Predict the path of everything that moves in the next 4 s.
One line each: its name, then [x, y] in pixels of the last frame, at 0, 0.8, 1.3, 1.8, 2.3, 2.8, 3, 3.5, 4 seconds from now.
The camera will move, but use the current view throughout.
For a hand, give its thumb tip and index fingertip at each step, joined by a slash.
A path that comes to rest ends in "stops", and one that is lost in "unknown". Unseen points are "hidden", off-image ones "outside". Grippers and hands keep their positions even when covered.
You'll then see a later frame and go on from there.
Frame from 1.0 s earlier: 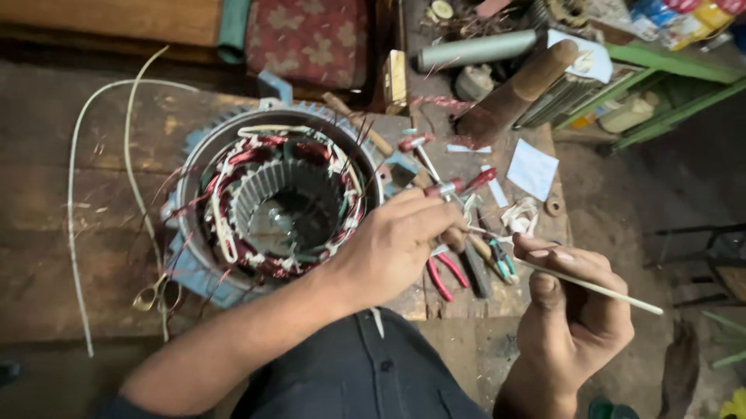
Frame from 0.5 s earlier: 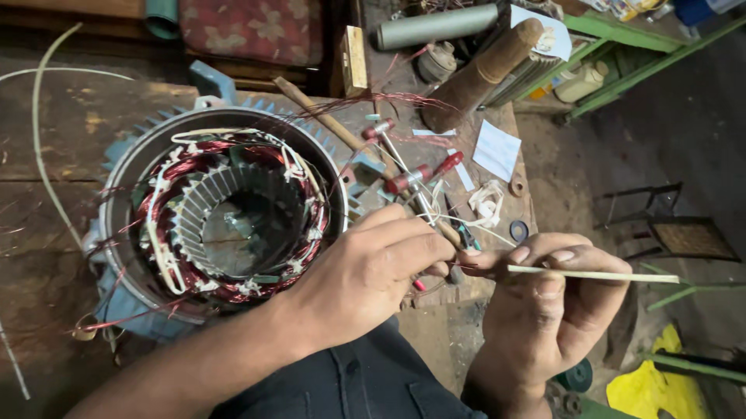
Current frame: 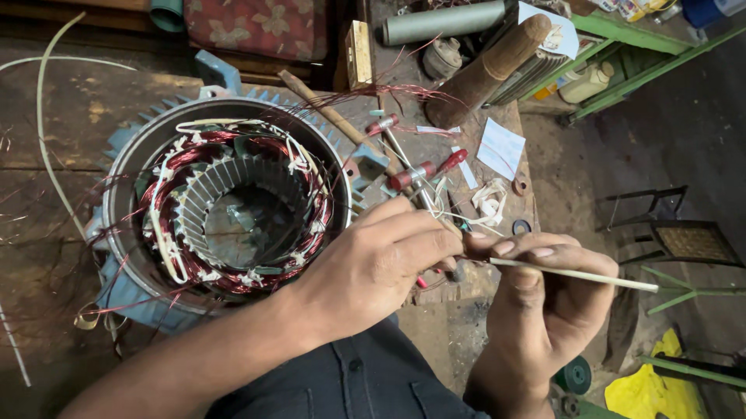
cream insulating sleeve: [574, 274] [568, 270] [547, 267] [473, 229] hidden hidden hidden [320, 181] [320, 181]
copper lead wire: [472, 260] [479, 260] [471, 258] [415, 225] [422, 175] [417, 167] [413, 174] [370, 157] [370, 157]
left hand: [418, 261]/[456, 245] [463, 268]/[467, 253] [464, 267]/[466, 249] [375, 224]/[402, 193] [365, 196]/[381, 176] [328, 181]/[329, 172] [326, 203]/[337, 177] [240, 279]/[220, 255] [253, 258]/[233, 251]
right hand: [522, 267]/[538, 264] [518, 257]/[538, 256] [505, 263]/[515, 262] [437, 228]/[445, 222] [440, 177]/[431, 171] [451, 168]/[432, 174] [474, 169]/[452, 174] [364, 283]/[351, 259] [321, 299]/[290, 264]

